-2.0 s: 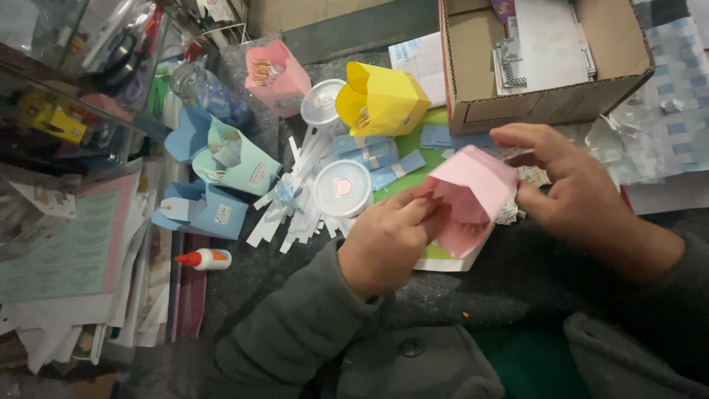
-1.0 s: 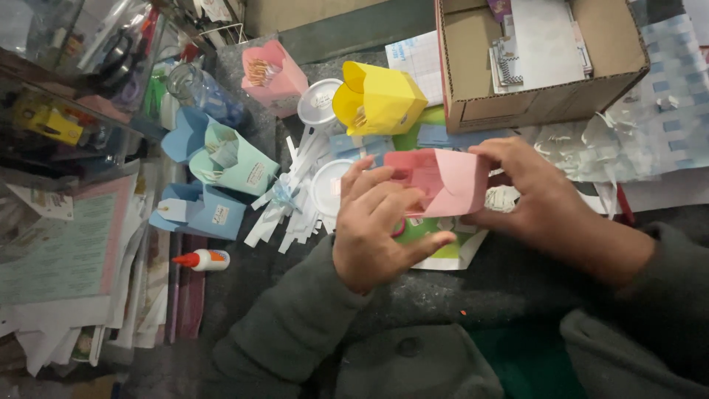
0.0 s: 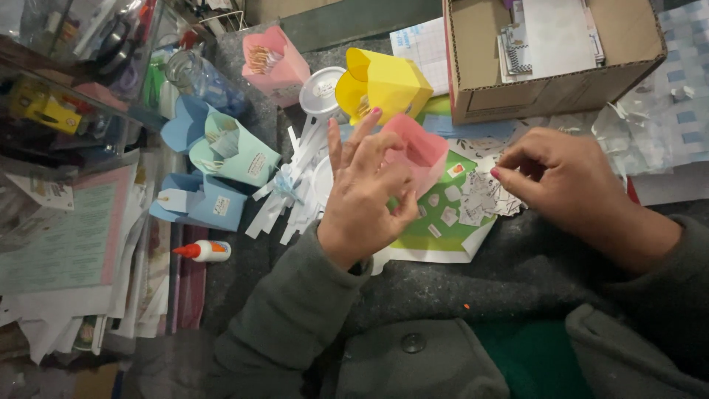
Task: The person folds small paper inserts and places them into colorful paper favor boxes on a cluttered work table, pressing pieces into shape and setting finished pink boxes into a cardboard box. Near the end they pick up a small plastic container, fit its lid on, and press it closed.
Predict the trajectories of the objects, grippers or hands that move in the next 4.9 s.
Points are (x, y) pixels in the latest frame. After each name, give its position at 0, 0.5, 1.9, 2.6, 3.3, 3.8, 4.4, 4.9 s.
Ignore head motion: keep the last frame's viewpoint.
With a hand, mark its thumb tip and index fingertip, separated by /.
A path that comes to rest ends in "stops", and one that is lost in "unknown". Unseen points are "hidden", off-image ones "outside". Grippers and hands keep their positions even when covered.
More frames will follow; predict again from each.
left hand: (408, 192)/(403, 194) (412, 190)/(404, 193) (417, 192)/(415, 179) (428, 206)/(421, 198) (425, 207)/(420, 201) (454, 277)/(441, 268) (457, 268)/(457, 261) (458, 265)/(446, 258)
right hand: (498, 177)/(503, 170) (491, 190)/(490, 179) (492, 201)/(509, 185) (488, 198)/(500, 172) (507, 179)/(518, 171) (519, 157)/(530, 142) (489, 191)/(488, 182) (470, 196)/(469, 186)

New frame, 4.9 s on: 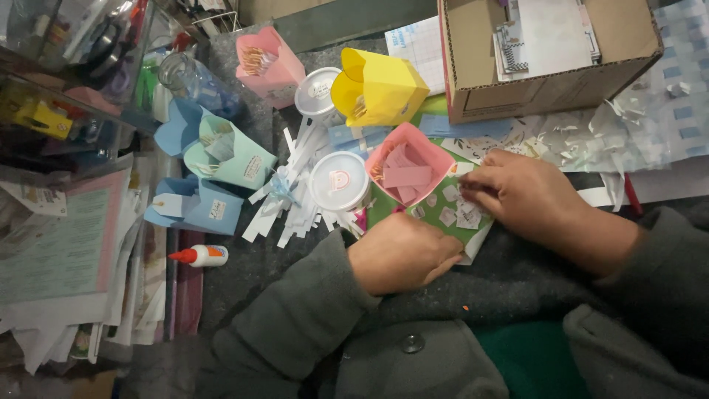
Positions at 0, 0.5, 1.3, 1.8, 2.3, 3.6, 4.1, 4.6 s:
small white sticker: hidden hidden (474, 177) (460, 206) (463, 216) (449, 203) stops
left hand: (457, 266)/(445, 260) (453, 273)/(451, 266) (449, 272)/(441, 267) (458, 234)/(449, 221) (460, 226)/(453, 216) (451, 217)/(459, 217) (451, 213)/(457, 211) (452, 211)/(459, 218)
right hand: (468, 197)/(466, 187) (471, 196)/(470, 184) (483, 188)/(477, 177) (478, 213)/(471, 207) (480, 229)/(475, 218) (473, 223)/(456, 205) (476, 215)/(456, 198) (477, 214)/(458, 197)

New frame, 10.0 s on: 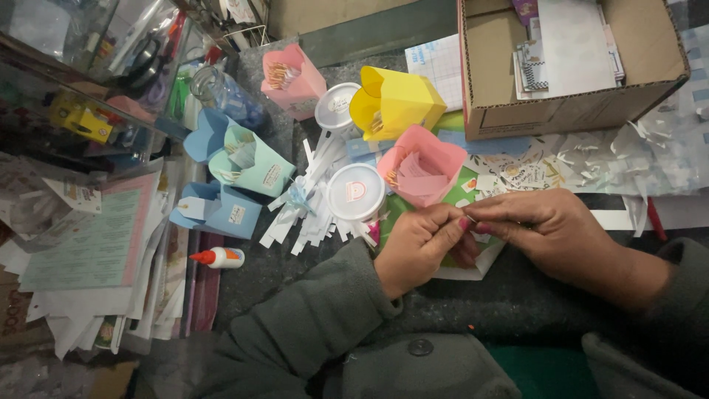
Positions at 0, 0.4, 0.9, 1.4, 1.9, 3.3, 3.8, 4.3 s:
left hand: (462, 225)/(469, 238) (462, 226)/(469, 238) (469, 235)/(471, 241) (472, 232)/(474, 238) (470, 233)/(475, 236) (472, 239)/(477, 236) (473, 234)/(474, 242) (471, 231)/(477, 240)
right hand: (489, 232)/(471, 215) (489, 232)/(471, 215) (487, 229)/(474, 225) stops

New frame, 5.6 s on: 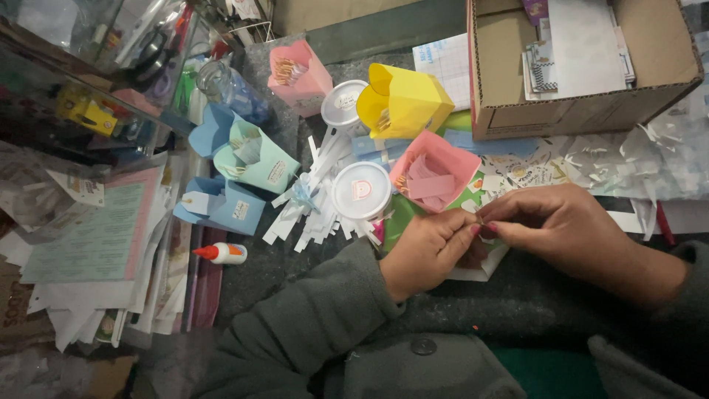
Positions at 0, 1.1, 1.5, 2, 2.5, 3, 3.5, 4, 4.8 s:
pink paper favor box with pink inserts: (434, 172) (434, 172) (434, 172) (434, 172) (434, 172) (434, 172) (434, 172) (434, 172) (451, 188)
small white sticker: (482, 224) (484, 227) (488, 226) (511, 210) (488, 239) (491, 242) (491, 245) (501, 222) (513, 198)
left hand: (474, 232)/(481, 237) (478, 240)/(476, 243) (477, 245)/(478, 247) (471, 242)/(481, 254) (473, 241)/(481, 256) (474, 243)/(482, 259) (475, 244)/(484, 263) (477, 273)/(476, 280) (439, 213)/(429, 205)
right hand: (497, 232)/(485, 227) (493, 243)/(489, 235) (503, 232)/(506, 223) (524, 225)/(522, 207) (527, 267)/(503, 244) (518, 269)/(506, 245) (516, 272)/(505, 248) (518, 237)/(519, 221) (526, 209)/(529, 202)

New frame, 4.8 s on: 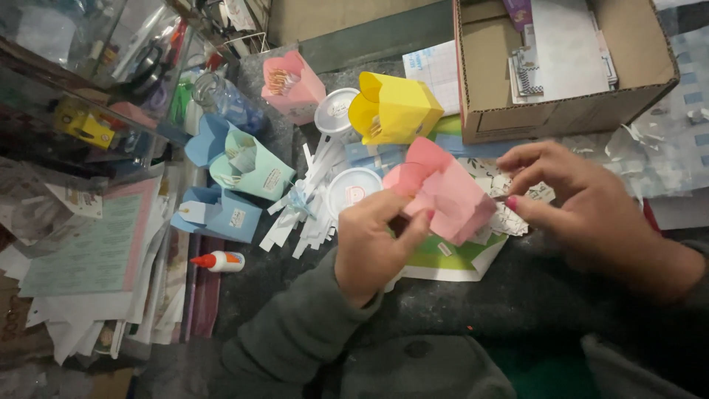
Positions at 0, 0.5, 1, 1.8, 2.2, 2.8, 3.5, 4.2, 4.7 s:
pink paper favor box with pink inserts: (441, 191) (447, 196) (448, 196) (450, 197) (450, 197) (448, 202) (450, 202) (457, 203) (456, 206)
small white sticker: (501, 198) (484, 222) (482, 222) hidden hidden hidden hidden hidden hidden
left hand: (428, 215)/(419, 207) (437, 219)/(431, 201) (440, 221)/(431, 204) (450, 225)/(441, 212) (454, 229)/(441, 231) (468, 237)/(448, 240) (458, 230)/(449, 232) (463, 238)/(454, 241) (469, 243)/(453, 245)
right hand: (514, 209)/(517, 202) (496, 233)/(496, 229) (501, 230)/(497, 227) (482, 233)/(482, 223) (484, 232)/(485, 222) (481, 234)/(481, 223) (494, 221)/(494, 210) (479, 235)/(477, 186) (482, 236)/(476, 189)

